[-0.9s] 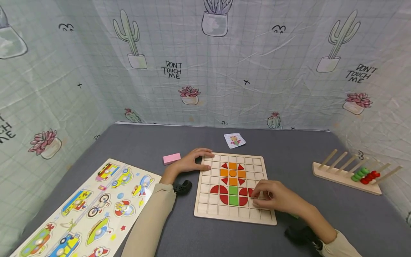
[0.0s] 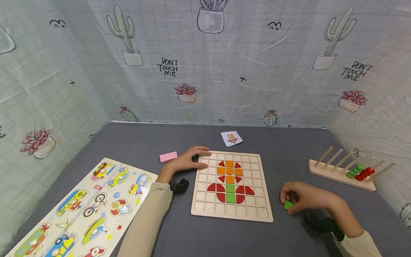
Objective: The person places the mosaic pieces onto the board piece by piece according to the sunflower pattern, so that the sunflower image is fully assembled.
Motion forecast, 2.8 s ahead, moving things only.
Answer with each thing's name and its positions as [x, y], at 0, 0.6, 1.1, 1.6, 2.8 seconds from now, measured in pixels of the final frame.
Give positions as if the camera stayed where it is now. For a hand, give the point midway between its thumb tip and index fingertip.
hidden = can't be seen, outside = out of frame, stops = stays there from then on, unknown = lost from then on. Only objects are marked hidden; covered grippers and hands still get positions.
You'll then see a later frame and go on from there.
green square mosaic tile: [288, 205] [284, 196] [278, 195] [260, 199] [231, 210]
right hand: [285, 209] [279, 199] [273, 199] [255, 204] [230, 215]

